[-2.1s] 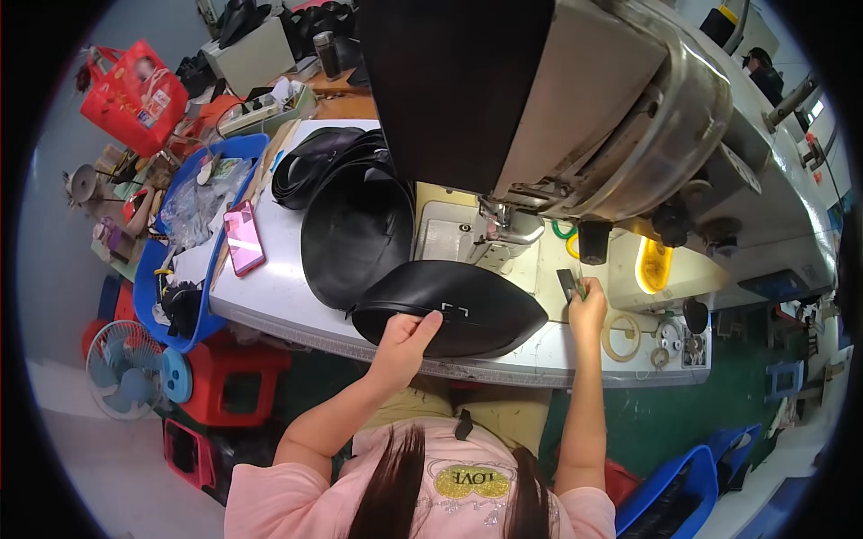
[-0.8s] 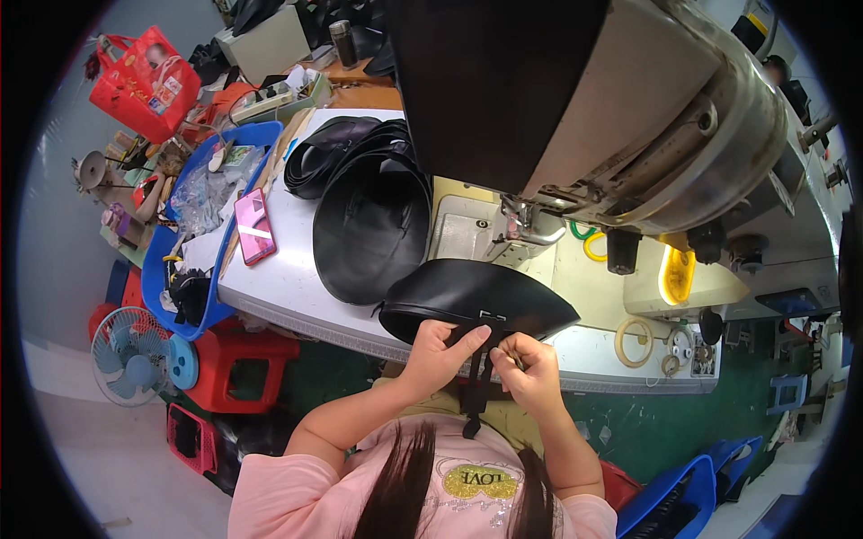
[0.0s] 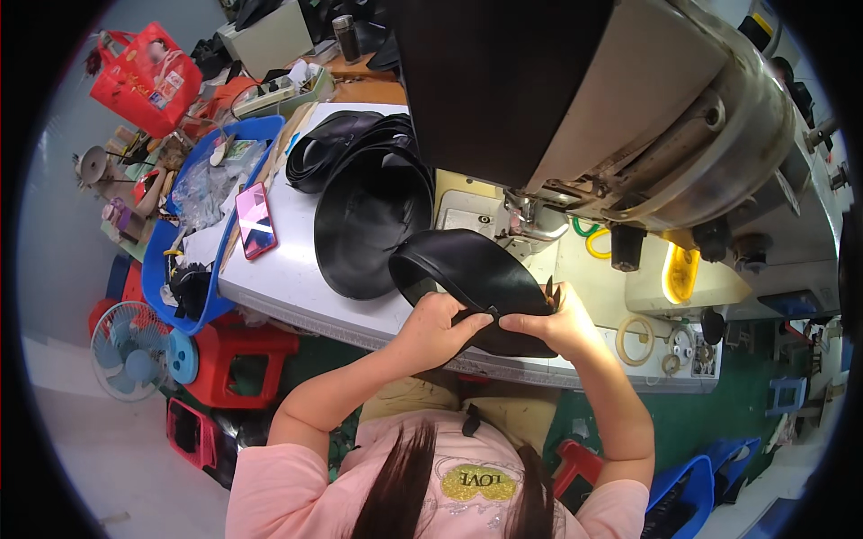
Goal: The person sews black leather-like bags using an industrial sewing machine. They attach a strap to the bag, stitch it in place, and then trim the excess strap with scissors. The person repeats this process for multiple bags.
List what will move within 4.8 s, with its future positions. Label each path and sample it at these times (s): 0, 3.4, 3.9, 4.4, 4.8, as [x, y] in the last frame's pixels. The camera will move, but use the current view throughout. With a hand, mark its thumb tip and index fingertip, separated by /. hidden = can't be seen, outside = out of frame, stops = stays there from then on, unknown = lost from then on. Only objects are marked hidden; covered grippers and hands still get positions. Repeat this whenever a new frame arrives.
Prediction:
black leather shoe upper: [472, 286] hidden hidden hidden [505, 282]
black leather strap: [475, 323] hidden hidden hidden [463, 232]
thread snips: [552, 295] hidden [705, 363] hidden hidden
right hand: [505, 326]/[507, 298] [827, 329]/[828, 325] [715, 346]/[713, 331] [789, 340]/[794, 330] [833, 313]/[829, 312]

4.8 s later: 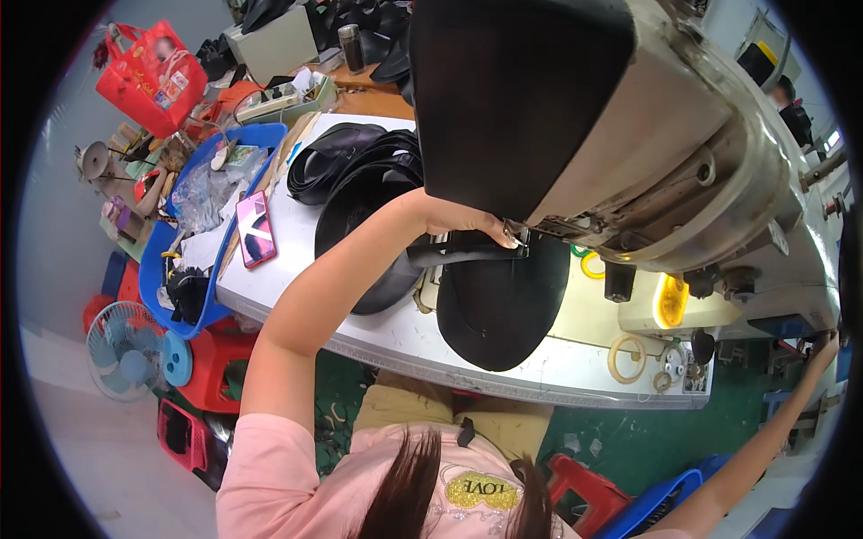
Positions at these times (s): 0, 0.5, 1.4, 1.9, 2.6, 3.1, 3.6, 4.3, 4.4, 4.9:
black leather shoe upper: [502, 302] [511, 290] [456, 331] [475, 328] [439, 301] [446, 302] [470, 310] [487, 338] [484, 345] [483, 348]
black leather strap: [462, 252] [469, 241] [460, 325] [456, 367] [436, 343] [434, 340] [449, 346] [474, 367] [475, 374] [479, 379]
thread snips: hidden hidden [519, 354] [564, 299] [518, 361] [521, 353] [537, 344] [560, 331] [564, 331] [569, 334]
left hand: [514, 240]/[526, 223] [511, 215]/[517, 201] [434, 364]/[419, 355] [452, 363]/[467, 361] [422, 337]/[439, 326] [420, 337]/[439, 320] [435, 338]/[452, 323] [395, 326]/[399, 300] [413, 348]/[432, 322] [426, 370]/[451, 332]
right hand: [827, 328]/[823, 327] [802, 365]/[799, 359] [517, 369]/[527, 352] [527, 308]/[537, 290] [486, 357]/[486, 361] [485, 353]/[492, 355] [495, 364]/[494, 331] [522, 374]/[513, 330] [528, 378]/[517, 331] [535, 383]/[523, 332]

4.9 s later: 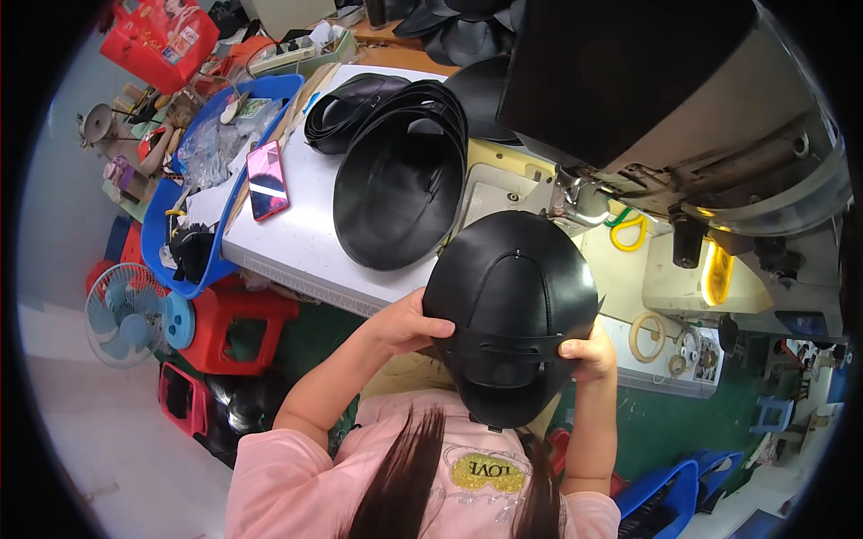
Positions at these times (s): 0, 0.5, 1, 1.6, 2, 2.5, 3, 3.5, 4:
black leather shoe upper: [511, 313] [508, 316] [516, 326] [522, 328] [528, 330] [529, 325] [523, 315] [518, 317] [512, 322]
black leather strap: [506, 346] [505, 350] [513, 358] [516, 358] [519, 360] [515, 352] [523, 347] [518, 345] [497, 345]
thread snips: [600, 305] [594, 308] [598, 313] [602, 316] [600, 321] [599, 327] [581, 321] [577, 317] [590, 320]
left hand: [451, 334]/[477, 293] [447, 335]/[481, 303] [453, 341]/[493, 320] [461, 341]/[496, 316] [471, 340]/[501, 318] [458, 318]/[461, 283] [493, 367]/[517, 354] [489, 360]/[512, 349] [454, 306]/[451, 265]
right hand: [563, 353]/[551, 298] [560, 353]/[546, 299] [568, 365]/[543, 311] [571, 367]/[549, 317] [572, 369]/[551, 313] [557, 363]/[548, 309] [534, 356]/[531, 321] [531, 352]/[529, 317] [545, 358]/[537, 303]

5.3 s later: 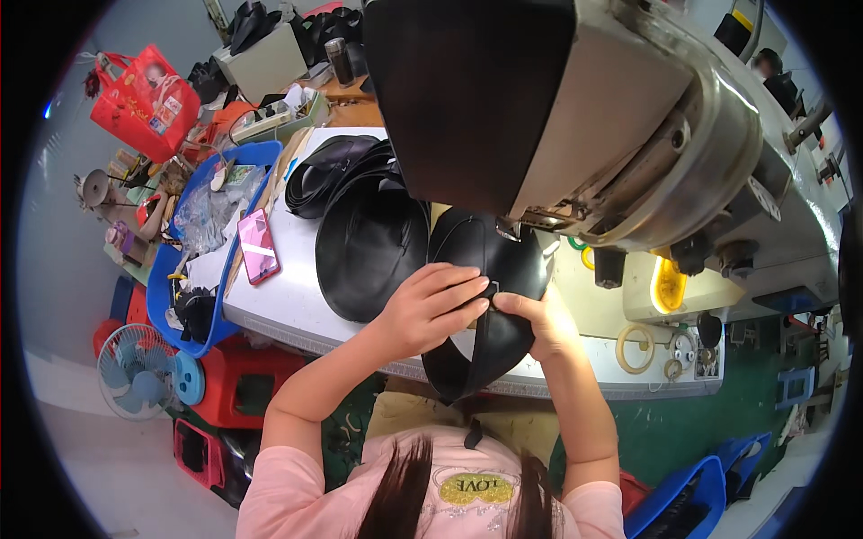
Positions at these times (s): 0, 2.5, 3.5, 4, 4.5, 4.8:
black leather shoe upper: [485, 294] [517, 283] stops
black leather strap: [485, 291] [497, 251] [501, 251] hidden hidden hidden
thread snips: hidden hidden [721, 372] [724, 369] [696, 356] [677, 347]
left hand: [466, 311]/[482, 303] [483, 240]/[491, 237] [482, 238]/[494, 238] [488, 252]/[501, 249] stops

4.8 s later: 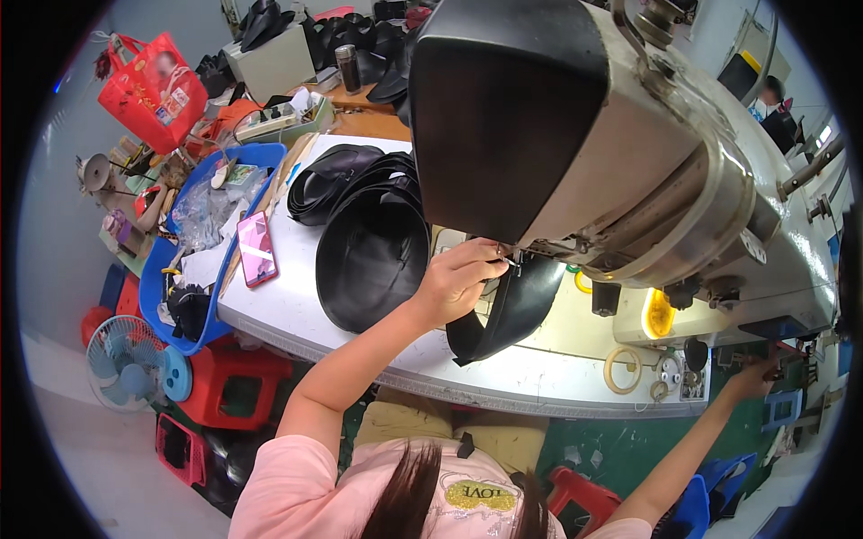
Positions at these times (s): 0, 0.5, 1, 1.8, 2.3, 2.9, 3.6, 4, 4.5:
black leather shoe upper: [514, 306] [499, 309] [420, 363] [391, 307] [374, 274] stops
thread snips: [663, 369] [628, 352] [482, 340] [477, 321] [499, 333] [508, 337] [509, 376] [516, 389] [484, 427]
tied bundle of black straps: [189, 309] [189, 309] [189, 309] [189, 309] [183, 317] [198, 312] [220, 308] [462, 357] [476, 363]
left hand: [487, 268]/[502, 267] [466, 282]/[485, 272] [427, 340]/[431, 318] [315, 298]/[337, 290] [210, 301]/[190, 287] [184, 299]/[181, 300] [205, 306]/[191, 292] [463, 400]/[472, 391] [463, 409]/[479, 387]
right hand: [776, 353]/[773, 345] [620, 341]/[626, 324] [474, 345]/[493, 337] [454, 328]/[465, 333] [482, 340]/[479, 335] [490, 342]/[485, 341] [492, 365]/[484, 361] [498, 392]/[501, 368] [484, 414]/[472, 388]

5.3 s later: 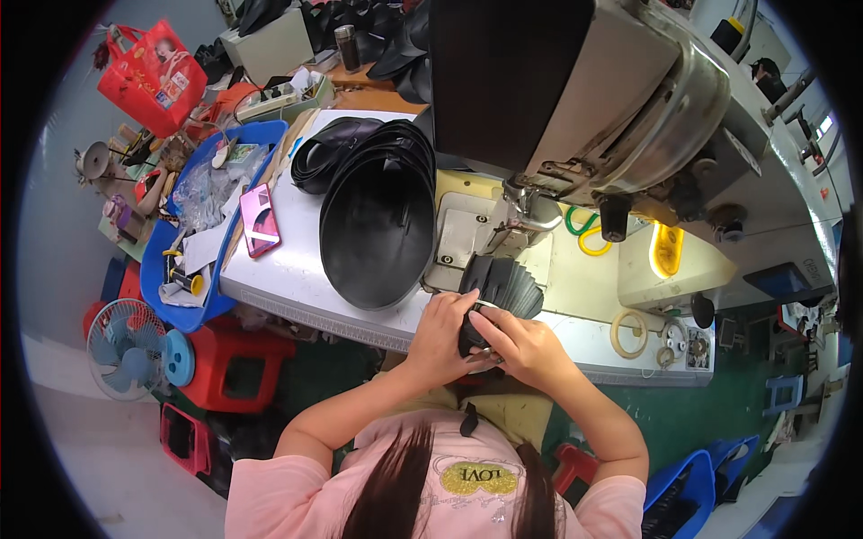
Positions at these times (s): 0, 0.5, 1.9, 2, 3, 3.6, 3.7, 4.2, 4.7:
thread snips: [485, 353] [503, 367] hidden hidden [562, 312] [568, 315] [556, 324] [562, 314] [554, 323]
tied bundle of black straps: [496, 303] [503, 304] [360, 298] [327, 290] [201, 280] stops
small stack of black straps: hidden hidden [607, 284] [607, 280] [580, 281] [600, 282] stops
black leather strap: hidden hidden hidden hidden [560, 272] [553, 281] [542, 290] [533, 292] [528, 297]
left hand: [484, 355]/[475, 295] [492, 350]/[488, 287] [325, 314]/[329, 270] [290, 307]/[292, 266] [266, 260]/[259, 240] [541, 309]/[546, 304] [542, 307]/[546, 303] [531, 308]/[532, 309] [529, 321]/[531, 321]
right hand: [488, 352]/[476, 313] [483, 360]/[491, 333] [621, 269]/[626, 266] [616, 265]/[625, 259] [565, 309]/[578, 284] [569, 310]/[572, 305] [554, 315]/[557, 309] [540, 314]/[540, 314] [539, 321]/[540, 321]

